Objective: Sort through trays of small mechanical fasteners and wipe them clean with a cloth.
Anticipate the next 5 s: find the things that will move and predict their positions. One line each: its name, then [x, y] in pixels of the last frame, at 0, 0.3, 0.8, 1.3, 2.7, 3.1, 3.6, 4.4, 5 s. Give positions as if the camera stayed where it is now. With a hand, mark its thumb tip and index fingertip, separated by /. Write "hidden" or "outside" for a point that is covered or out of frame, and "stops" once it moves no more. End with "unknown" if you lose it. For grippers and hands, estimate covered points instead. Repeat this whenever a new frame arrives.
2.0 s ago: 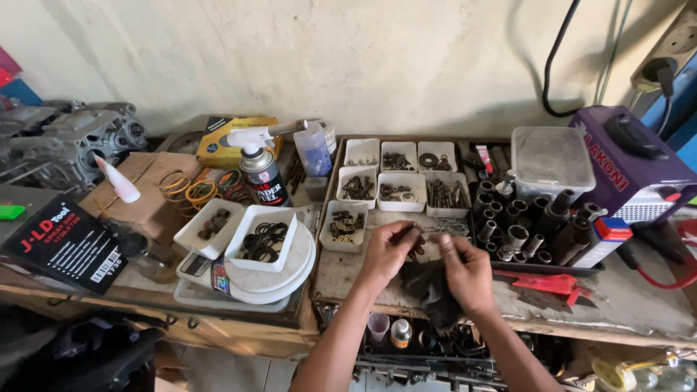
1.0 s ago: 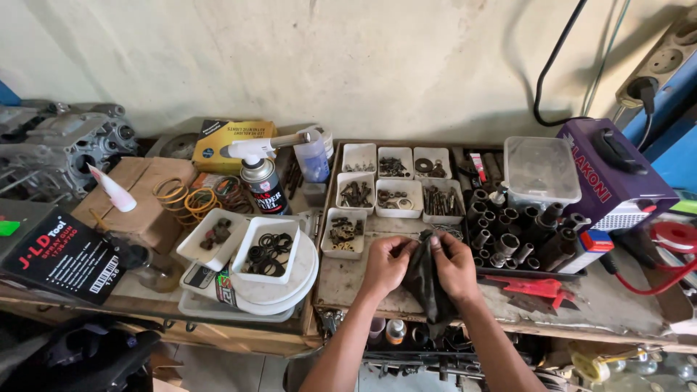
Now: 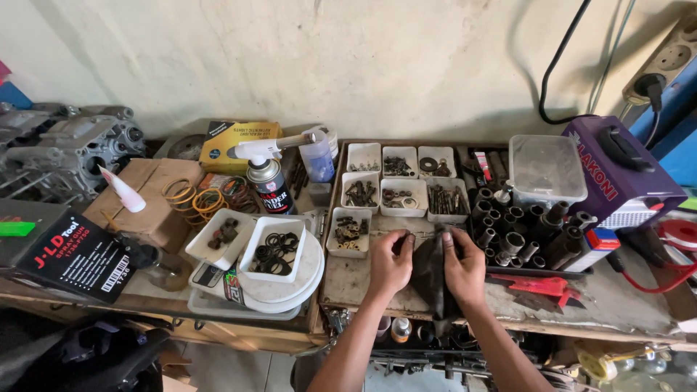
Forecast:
dark cleaning cloth: [431, 277] [429, 290] [428, 289] [432, 281] [430, 287] stops
left hand: [408, 235]/[412, 234] [414, 238]/[418, 236] [419, 241]/[421, 238] [411, 235]/[413, 230] [414, 240]/[418, 239] [416, 236]/[419, 235] [411, 237]/[416, 239] [425, 247]/[426, 236] [426, 250]/[426, 239]
right hand: [446, 236]/[439, 231] [422, 247]/[419, 242] [428, 247]/[425, 238] [444, 238]/[443, 233] [439, 240]/[433, 243] [420, 249]/[418, 248] [420, 248]/[426, 241] [427, 246]/[423, 243] [429, 244]/[427, 238]

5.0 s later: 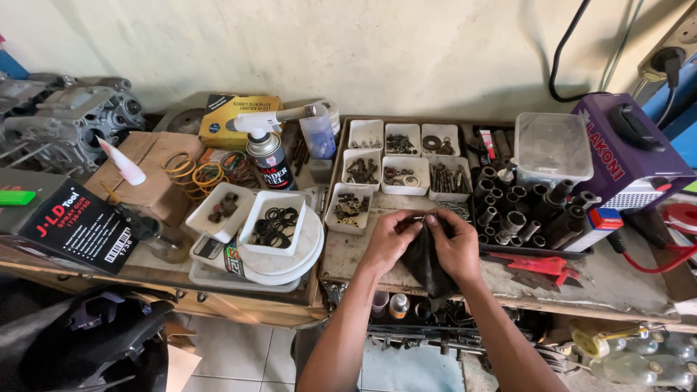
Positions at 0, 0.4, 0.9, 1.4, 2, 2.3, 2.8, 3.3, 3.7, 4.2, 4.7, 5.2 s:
dark cleaning cloth: [426, 267] [427, 262] [428, 267] [422, 261] [417, 246] [416, 243] [422, 236] [428, 240] [428, 237] [427, 239] [427, 240] [429, 253]
left hand: [426, 226]/[426, 215] [413, 219]/[414, 210] [416, 220]/[418, 219] [399, 185]/[398, 195] [368, 122]/[367, 122] [364, 129]/[362, 129] [428, 138]/[432, 136] [450, 193]/[461, 194] [467, 203]/[468, 205] [462, 213]/[471, 209] [471, 206]/[472, 201] [449, 189]/[451, 181]
right hand: [428, 220]/[427, 214] [431, 217]/[430, 212] [425, 219]/[422, 210] [430, 221]/[433, 205] [421, 220]/[424, 209] [420, 219]/[424, 208] [425, 234]/[426, 233] [427, 240]/[431, 240] [425, 238]/[429, 238] [426, 238]/[430, 239] [425, 237]/[428, 239] [430, 224]/[430, 227]

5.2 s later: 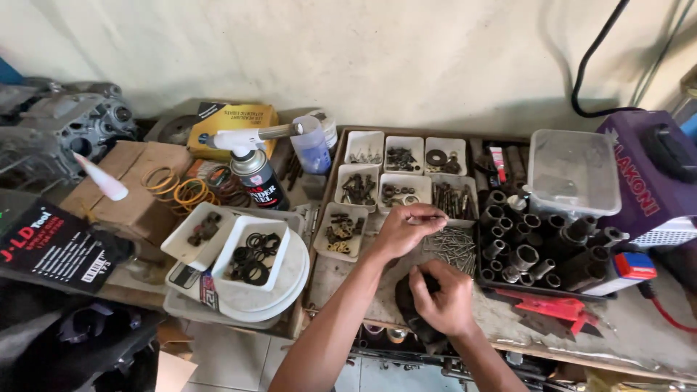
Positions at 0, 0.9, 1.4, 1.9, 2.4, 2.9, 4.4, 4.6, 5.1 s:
dark cleaning cloth: [415, 308] [410, 312] [409, 309] [420, 323] [416, 318] [417, 315] [412, 318] stops
small metal nail: [441, 219] hidden hidden hidden hidden [399, 267] stops
left hand: [443, 227]/[445, 218] [392, 284]/[401, 273] [389, 287]/[394, 276] [393, 266]/[390, 283] [396, 271]/[392, 284] [389, 269]/[395, 271] [390, 269]/[395, 266] stops
right hand: [417, 274]/[418, 277] [404, 276]/[406, 263] [407, 265]/[413, 272] [398, 289]/[395, 273] [406, 277]/[402, 272] [413, 276]/[407, 268] [404, 276]/[401, 272] stops

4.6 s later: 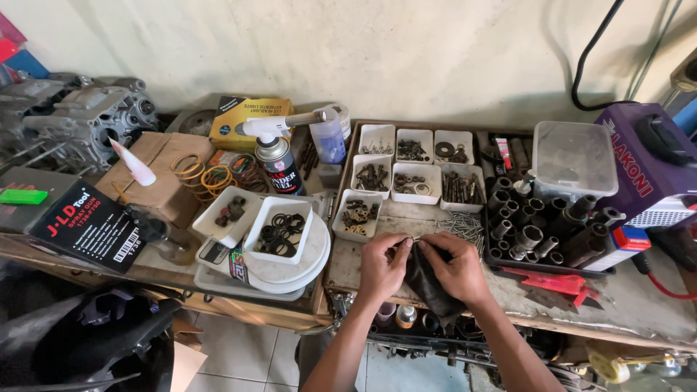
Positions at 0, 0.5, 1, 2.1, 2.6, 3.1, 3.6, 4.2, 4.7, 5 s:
small metal nail: [416, 238] [415, 239] hidden hidden hidden [416, 241] [403, 231] [417, 240] stops
left hand: [408, 240]/[413, 237] [408, 239]/[412, 236] [409, 242]/[416, 241] [411, 244]/[417, 248] [407, 242]/[413, 244] [422, 246]/[423, 239] [407, 238]/[413, 236] [415, 248]/[424, 250] [415, 248]/[420, 252] [416, 245]/[417, 248]
right hand: [421, 247]/[417, 243] [422, 246]/[417, 243] [424, 244]/[418, 237] [426, 241]/[423, 240] [415, 249]/[416, 240] [430, 243]/[423, 245] [423, 247]/[417, 249] [439, 234]/[434, 229] [416, 250]/[417, 238] [421, 245]/[421, 238]

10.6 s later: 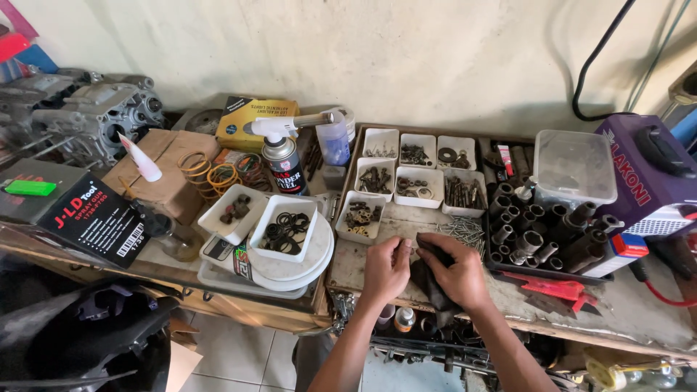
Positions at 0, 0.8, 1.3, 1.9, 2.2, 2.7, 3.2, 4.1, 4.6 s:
right hand: [419, 253]/[420, 238] [423, 247]/[421, 244] [423, 246]/[422, 243] [421, 253]/[417, 232] [416, 256]/[412, 244] [435, 239]/[430, 233] [420, 251]/[418, 244] [425, 247]/[421, 244] [416, 252]/[414, 241]

